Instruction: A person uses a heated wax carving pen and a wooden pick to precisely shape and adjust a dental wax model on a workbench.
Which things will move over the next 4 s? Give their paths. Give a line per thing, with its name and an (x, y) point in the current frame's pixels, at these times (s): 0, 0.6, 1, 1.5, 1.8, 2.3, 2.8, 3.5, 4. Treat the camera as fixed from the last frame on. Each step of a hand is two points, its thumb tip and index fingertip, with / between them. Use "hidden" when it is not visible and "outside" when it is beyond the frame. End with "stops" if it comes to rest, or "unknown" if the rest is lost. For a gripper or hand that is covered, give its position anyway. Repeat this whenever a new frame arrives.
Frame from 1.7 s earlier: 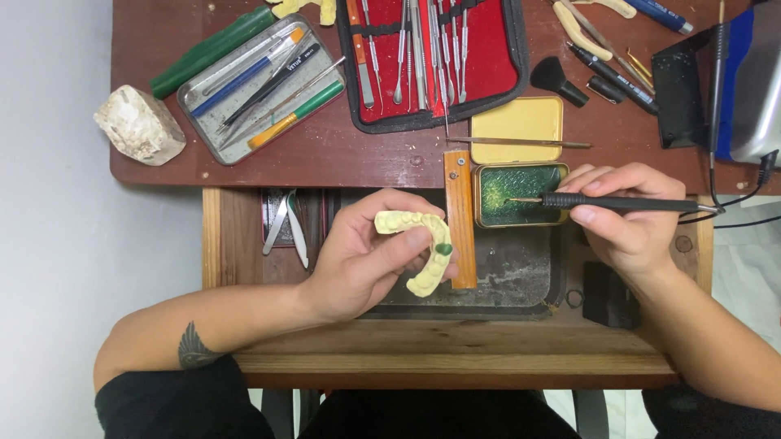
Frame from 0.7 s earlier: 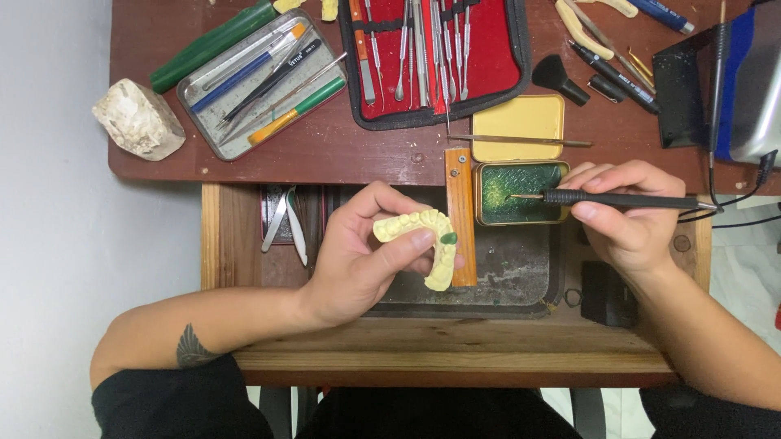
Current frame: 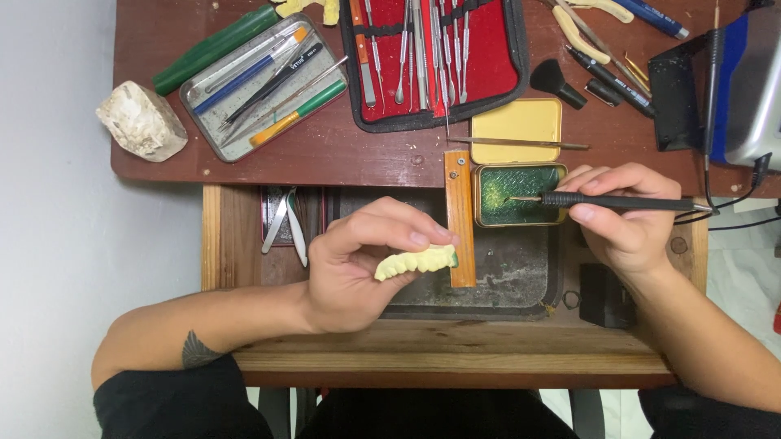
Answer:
yellow dental arch model: (416, 261) (426, 244) (457, 263) (452, 274) (456, 285) (459, 306) (456, 293) (450, 229) (445, 233)
black corded wax carving pen: (613, 202) (652, 184) (727, 128) (706, 164) (692, 154) (681, 139) (666, 130) (674, 124) (674, 124)
small green wax tooth piece: (454, 259) (457, 248) (472, 255) (468, 256) (473, 270) (472, 274) (471, 278) (462, 220) (456, 231)
left hand: (429, 271)/(421, 246) (432, 254)/(426, 229) (453, 265)/(458, 238) (460, 267)/(470, 247) (462, 273)/(476, 257) (467, 285)/(479, 273) (459, 277)/(475, 266) (443, 236)/(465, 200) (431, 245)/(448, 207)
right hand: (573, 208)/(587, 192) (610, 183)/(630, 178) (758, 149)/(746, 142) (697, 212)/(706, 213) (679, 189)/(692, 193) (676, 170)/(664, 205) (605, 175)/(641, 185) (621, 135)/(637, 131) (538, 152)/(532, 138)

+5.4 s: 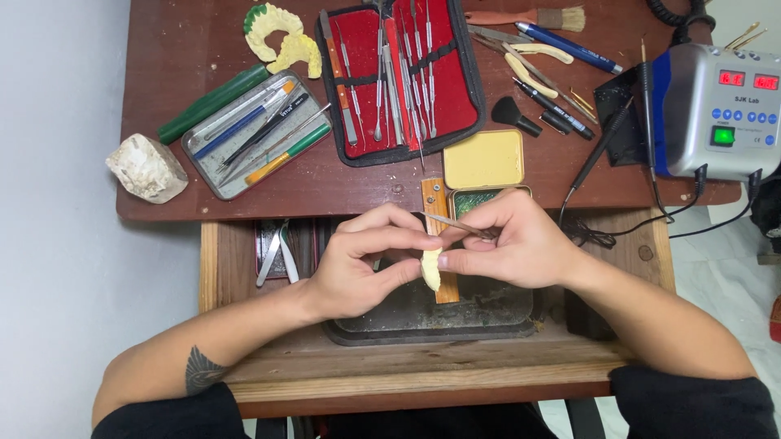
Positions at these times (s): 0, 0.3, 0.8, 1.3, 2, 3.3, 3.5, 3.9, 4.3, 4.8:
yellow dental arch model: (431, 268) (427, 267) (387, 197) (367, 173) stops
thin brown pointed pick: (470, 228) (470, 225) (511, 206) (504, 201) (490, 215) (463, 238) (449, 234) (468, 236) (453, 237) (464, 239)
small green wax tooth piece: hidden hidden (465, 223) (458, 239) (419, 239) (421, 245) stops
left hand: (428, 263)/(436, 238) (427, 261)/(435, 239) (398, 186)/(409, 177) (430, 233)/(430, 225) (425, 249)/(412, 244) (430, 260)/(399, 189) (430, 257)/(397, 187) (429, 256)/(395, 194) (428, 257)/(400, 209) (426, 256)/(400, 206)
right hand: (441, 267)/(433, 252) (444, 266)/(436, 255) (471, 232)/(464, 214) (468, 247)/(459, 234) (495, 224)/(476, 202) (482, 249)/(472, 239) (477, 245)/(467, 232) (488, 247)/(478, 235) (479, 247)/(468, 235) (488, 246)/(480, 238)

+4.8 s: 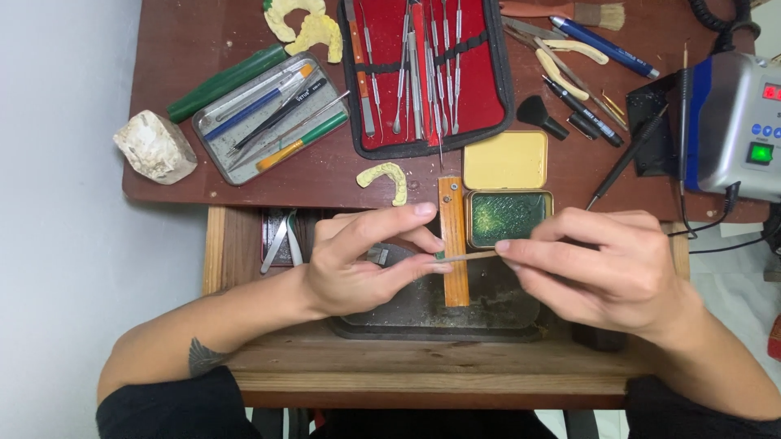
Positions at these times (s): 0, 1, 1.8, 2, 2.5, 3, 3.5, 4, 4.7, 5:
thin brown pointed pick: (494, 254) (489, 251) (487, 251) (479, 248) (484, 252) (493, 253) (513, 250) (483, 260) (499, 263) (496, 261)
small green wax tooth piece: (439, 255) (438, 251) (441, 255) (441, 256) (442, 258) (445, 262) (446, 262) (438, 265) (442, 272) (444, 273)
left hand: (445, 263)/(424, 210) (450, 263)/(417, 195) (450, 270)/(415, 183) (448, 269)/(419, 182) (450, 272)/(420, 181) (453, 274)/(424, 183) (455, 275)/(424, 187) (457, 266)/(421, 186) (457, 276)/(421, 180) (456, 279)/(419, 177)
right hand: (511, 257)/(503, 247) (514, 261)/(504, 244) (508, 259)/(500, 244) (500, 257)/(493, 243) (503, 259)/(496, 245) (512, 256)/(508, 246) (528, 252)/(523, 245) (506, 267)/(498, 252) (513, 265)/(505, 255) (513, 263)/(507, 253)

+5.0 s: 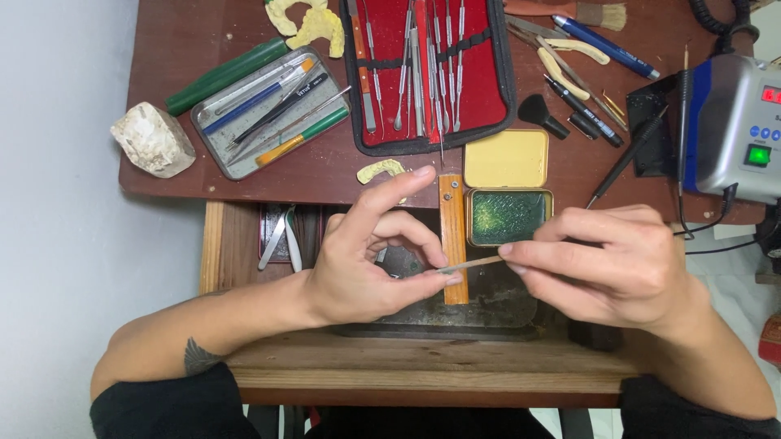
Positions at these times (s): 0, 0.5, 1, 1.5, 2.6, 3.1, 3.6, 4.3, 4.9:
thin brown pointed pick: (498, 259) (508, 258) (506, 256) (505, 258) (511, 263) (513, 268) (509, 270) (549, 238) (532, 252)
left hand: (457, 276)/(422, 173) (454, 275)/(416, 173) (453, 276)/(412, 179) (455, 275)/(416, 181) (455, 273)/(412, 200) (455, 279)/(414, 205) (456, 281)/(416, 205) (450, 278)/(434, 253) (446, 279)/(428, 226)
right hand: (514, 261)/(508, 251) (523, 261)/(519, 253) (518, 256)/(515, 248) (520, 260)/(515, 252) (527, 266)/(520, 257) (531, 273)/(523, 262) (527, 275)/(518, 262) (561, 232)/(565, 223) (540, 250)/(542, 241)

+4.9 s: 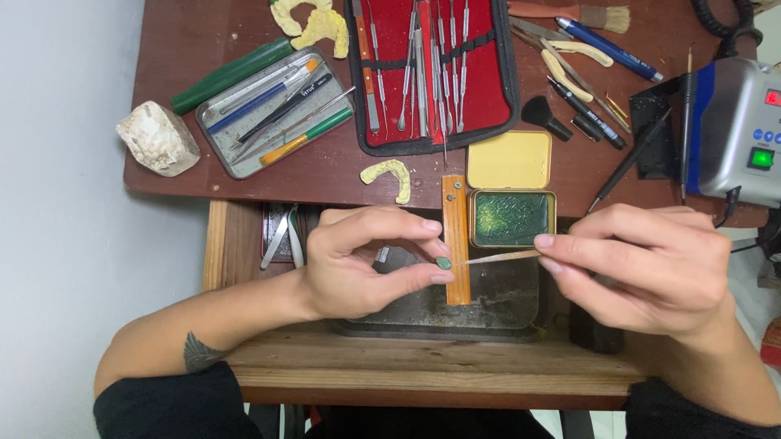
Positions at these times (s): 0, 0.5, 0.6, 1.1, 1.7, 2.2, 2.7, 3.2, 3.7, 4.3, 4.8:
thin brown pointed pick: (535, 254) (523, 258) (514, 257) (517, 259) (507, 257) (509, 259) (542, 251) (536, 261) (527, 261) (523, 261) (500, 255)
left hand: (448, 280)/(431, 227) (445, 279)/(426, 206) (451, 276)/(427, 205) (454, 269)/(426, 196) (452, 269)/(424, 184) (455, 273)/(421, 186) (447, 270)/(419, 175) (451, 279)/(422, 190) (455, 282)/(427, 197) (453, 275)/(440, 244) (452, 272)/(435, 232)
right hand: (542, 251)/(544, 242) (534, 259)/(535, 250) (531, 260)/(530, 246) (537, 262)/(533, 251) (522, 260)/(520, 247) (523, 262)/(521, 248) (559, 246)/(560, 240) (553, 260)/(551, 251) (546, 261)/(542, 252) (536, 261)/(538, 255) (517, 260)/(517, 250)

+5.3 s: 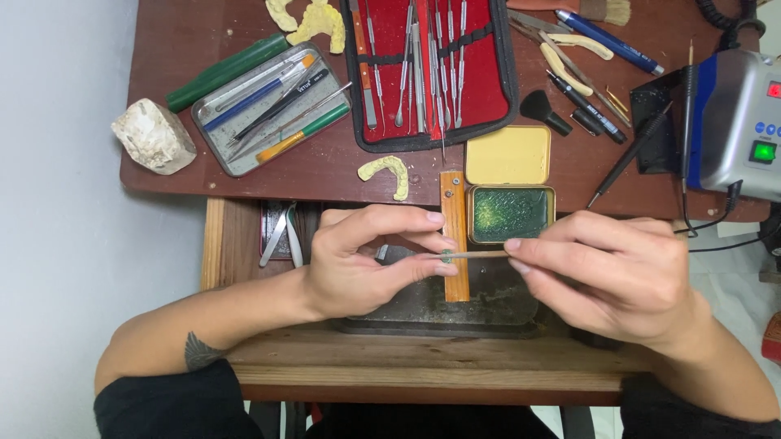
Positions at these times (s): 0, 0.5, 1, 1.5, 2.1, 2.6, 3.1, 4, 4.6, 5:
thin brown pointed pick: (499, 254) (508, 255) (508, 254) (517, 255) (503, 249) (502, 258) (498, 258) (498, 258) (513, 266) (497, 263)
small green wax tooth piece: (447, 255) (443, 253) (440, 255) (446, 257) (448, 253) (449, 259) (448, 257) (445, 262) (444, 274) (446, 270)
left hand: (449, 269)/(434, 221) (445, 270)/(432, 218) (437, 270)/(426, 213) (447, 267)/(429, 206) (451, 264)/(431, 197) (457, 266)/(438, 216) (457, 260)/(442, 207) (460, 266)/(439, 210) (458, 279)/(432, 216) (457, 275)/(436, 218)
right hand: (517, 259)/(515, 246) (518, 260)/(519, 248) (518, 257)/(521, 248) (534, 258)/(533, 247) (524, 258)/(524, 243) (524, 263)/(521, 250) (519, 265)/(515, 249) (516, 259)/(512, 249) (527, 270)/(522, 259) (518, 268)/(514, 256)

